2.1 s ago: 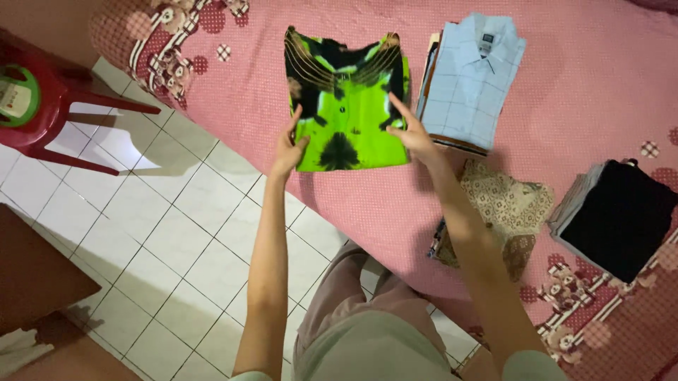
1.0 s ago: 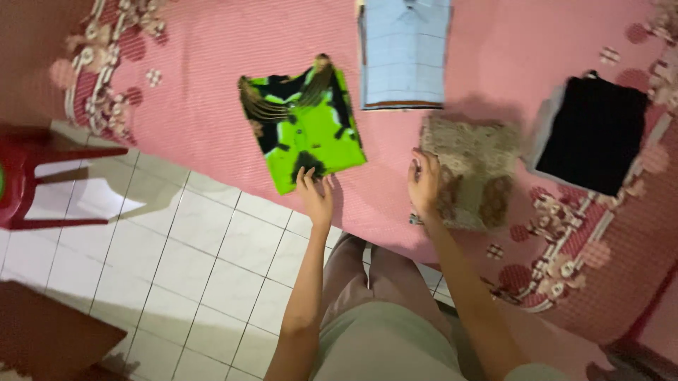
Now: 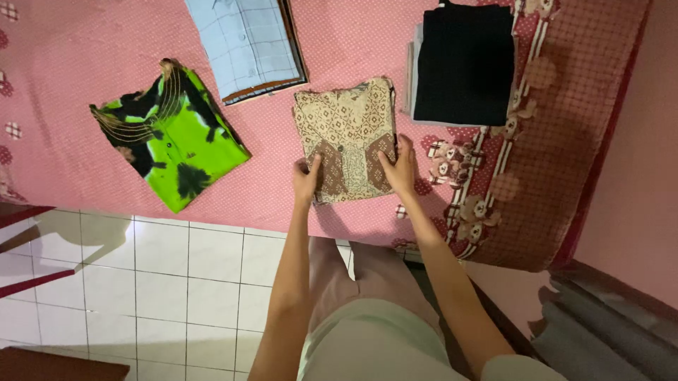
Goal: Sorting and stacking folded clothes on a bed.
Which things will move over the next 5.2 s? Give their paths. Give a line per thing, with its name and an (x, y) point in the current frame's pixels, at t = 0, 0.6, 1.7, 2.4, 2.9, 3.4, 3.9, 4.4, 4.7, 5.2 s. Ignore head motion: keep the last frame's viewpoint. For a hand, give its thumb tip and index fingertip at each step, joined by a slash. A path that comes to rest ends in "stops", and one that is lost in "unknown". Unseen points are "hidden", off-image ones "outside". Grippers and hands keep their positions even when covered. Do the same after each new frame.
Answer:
beige and brown batik clothes bundle: (347, 142) (345, 146) (140, 140) (150, 139) (154, 138) (154, 137) (159, 158) stops
left hand: (318, 157)/(305, 159) (319, 153)/(303, 144) (117, 159)/(105, 148) (133, 175)/(135, 177) (140, 177)/(142, 180) (144, 178)/(147, 183) (137, 184)/(126, 187) (204, 151)/(192, 145) (285, 140)/(277, 134) (400, 129)/(395, 131)
right hand: (379, 152)/(401, 135) (367, 154)/(378, 115) (169, 138)/(152, 111) (188, 128)/(204, 126) (196, 131)/(210, 127) (200, 133)/(212, 129) (217, 134)/(222, 128) (291, 132)/(292, 124) (374, 131)/(378, 126) (473, 134)/(483, 129)

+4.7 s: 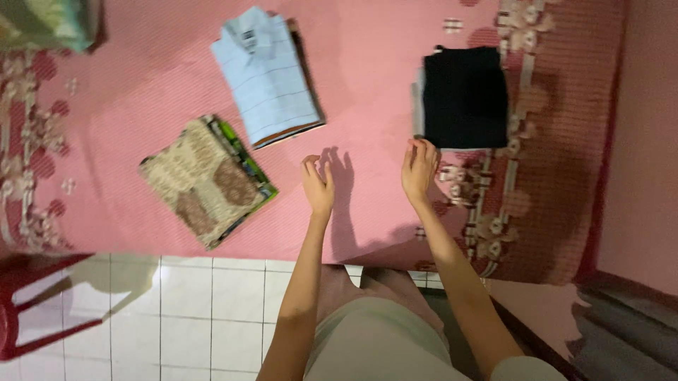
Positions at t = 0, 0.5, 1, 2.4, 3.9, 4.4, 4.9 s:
folded black pants: (465, 97) (465, 97) (464, 120) (385, 155) (395, 156) stops
folded light gray trousers: (420, 102) (420, 102) (420, 102) (420, 102) (467, 109) (457, 130) (398, 161)
left hand: (327, 163)/(319, 158) (431, 143)/(426, 145) (419, 158)/(409, 162) (360, 180)/(355, 158) (439, 141)/(439, 116) (430, 138)/(427, 117) (365, 174)/(357, 149)
right hand: (409, 147)/(412, 142) (504, 140)/(513, 134) (500, 150)/(514, 150) (418, 168)/(414, 139) (492, 131)/(506, 109) (483, 155)/(478, 129) (440, 174)/(426, 147)

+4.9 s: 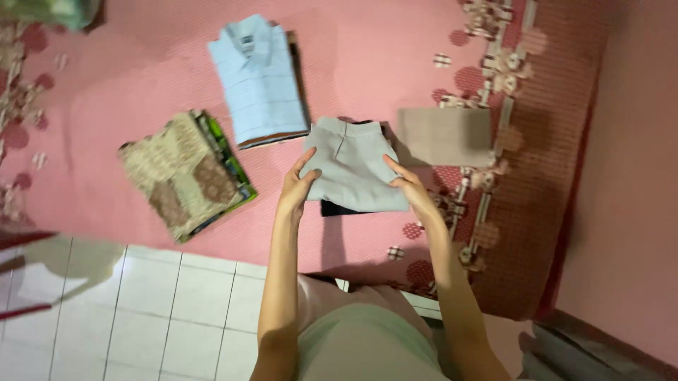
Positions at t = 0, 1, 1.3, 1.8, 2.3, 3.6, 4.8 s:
folded black pants: (341, 208) (341, 208) (341, 208) (341, 208) (341, 208) (341, 208) (367, 166)
folded light gray trousers: (353, 166) (134, 168) (158, 168) (165, 170) (180, 173) stops
left hand: (319, 174)/(315, 149) (140, 206)/(120, 184) (161, 207)/(140, 193) (144, 211)/(130, 206) (144, 194)/(127, 191) (229, 181)/(211, 170) (335, 182)/(331, 182)
right hand: (391, 184)/(383, 157) (189, 166)/(166, 141) (204, 171)/(199, 142) (209, 172)/(219, 156) (202, 167)/(209, 144) (276, 157)/(273, 138) (393, 180)/(399, 158)

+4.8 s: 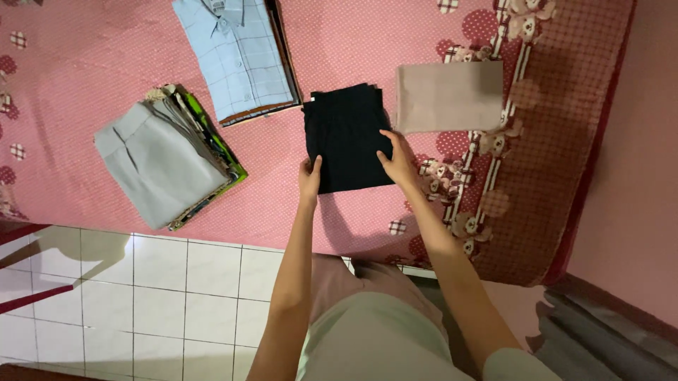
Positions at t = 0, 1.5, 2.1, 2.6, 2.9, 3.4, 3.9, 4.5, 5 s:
folded black pants: (349, 139) (168, 154) (152, 161) (159, 163) (161, 162) (161, 162) (155, 162) (166, 165) (166, 165)
left hand: (318, 156)/(314, 156) (144, 183)/(139, 178) (134, 190)/(128, 188) (140, 194)/(134, 192) (123, 179)/(106, 175) (123, 179)/(101, 177) (139, 203)/(116, 204) (156, 175)/(135, 160) (155, 175)/(132, 160)
right hand: (378, 151)/(383, 128) (204, 162)/(176, 136) (178, 162)/(147, 140) (180, 165)/(155, 141) (167, 156)/(149, 142) (167, 145)/(167, 116) (187, 162)/(192, 138) (157, 172)/(141, 152) (155, 171)/(140, 150)

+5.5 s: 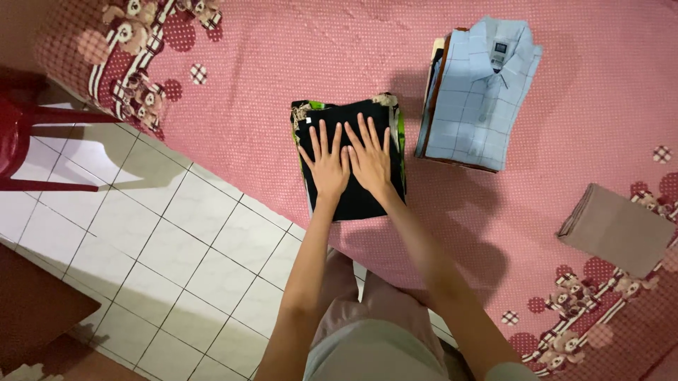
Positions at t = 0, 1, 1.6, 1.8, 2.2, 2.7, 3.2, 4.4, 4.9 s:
shirt stack topped by light blue checked shirt: (478, 95) (478, 95) (478, 95) (478, 95) (471, 105) (471, 108) (489, 145) (496, 209) (517, 198)
left hand: (346, 147)/(338, 123) (348, 148)/(342, 124) (365, 142)/(353, 123) (428, 147)/(419, 131) (430, 132)/(408, 128) (441, 122)/(421, 119) (449, 160)/(430, 155) (471, 171)/(460, 179) (515, 157)/(499, 146)
right hand: (348, 147)/(347, 122) (351, 147)/(352, 122) (461, 155)/(474, 142) (508, 153)/(522, 143) (501, 142)/(498, 147) (503, 132)/(498, 136) (520, 165)/(521, 165) (528, 207)/(515, 201) (543, 191)/(541, 185)

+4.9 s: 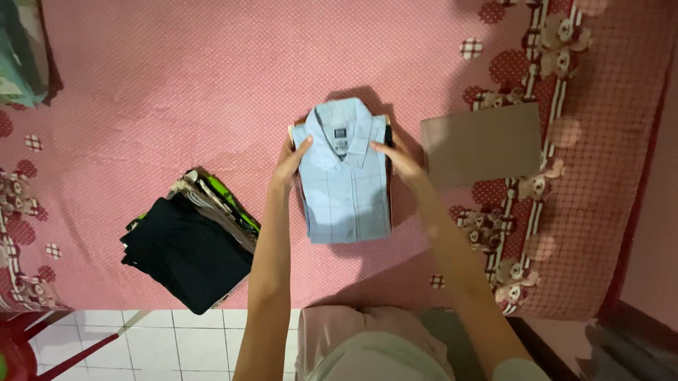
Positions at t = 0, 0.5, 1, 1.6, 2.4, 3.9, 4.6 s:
green and black tie-dye shirt: (225, 192) (225, 192) (225, 192) (225, 192) (225, 192) (234, 184) (312, 148)
beige and brown batik clothes bundle: (186, 181) (186, 181) (186, 181) (186, 181) (186, 181) (200, 176) (291, 131)
folded black pants: (188, 253) (188, 253) (188, 253) (188, 253) (188, 253) (183, 253) (242, 197)
folded light gray trousers: (219, 216) (219, 216) (219, 216) (219, 216) (219, 216) (215, 200) (294, 159)
left hand: (311, 139)/(307, 130) (310, 140)/(304, 142) (310, 199)/(309, 201) (300, 222)/(295, 223) (160, 281)/(148, 281) (148, 257)/(147, 241) (203, 187)/(195, 165)
right hand: (372, 146)/(386, 133) (379, 143)/(382, 132) (373, 204)/(378, 207) (389, 214)/(397, 212) (221, 247)/(228, 230) (190, 242)/(209, 197) (271, 190)/(299, 154)

